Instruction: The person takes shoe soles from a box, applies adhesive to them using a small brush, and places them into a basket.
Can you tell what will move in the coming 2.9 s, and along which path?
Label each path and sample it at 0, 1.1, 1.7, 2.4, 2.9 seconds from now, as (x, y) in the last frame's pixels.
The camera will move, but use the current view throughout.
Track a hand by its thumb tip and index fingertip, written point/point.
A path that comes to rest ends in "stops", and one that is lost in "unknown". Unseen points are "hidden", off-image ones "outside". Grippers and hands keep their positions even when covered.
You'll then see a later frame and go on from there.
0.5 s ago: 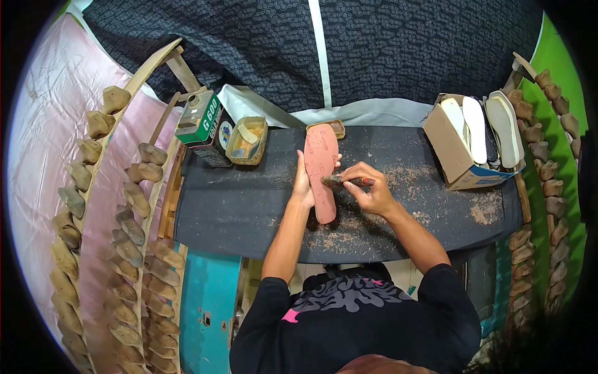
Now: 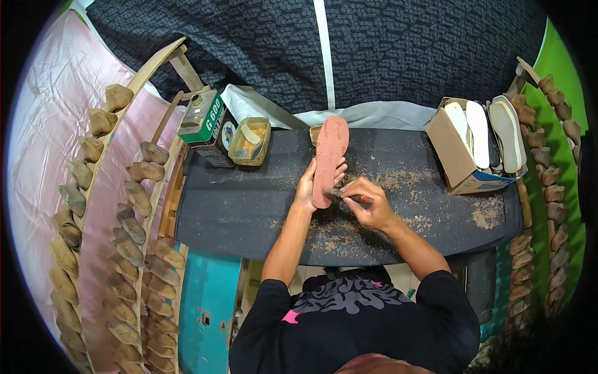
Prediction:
pink shoe sole: (329, 161) (314, 168) (315, 164) (306, 157) (300, 154)
small adhesive brush: (349, 196) (331, 203) (330, 201) (337, 199) (338, 189)
left hand: (312, 158)/(331, 151) (299, 165)/(318, 160) (299, 162)/(321, 157) (288, 156)/(310, 148) (284, 153)/(303, 141)
right hand: (348, 197)/(346, 194) (330, 207)/(327, 203) (328, 204)/(326, 199) (335, 200)/(331, 197) (336, 189)/(337, 188)

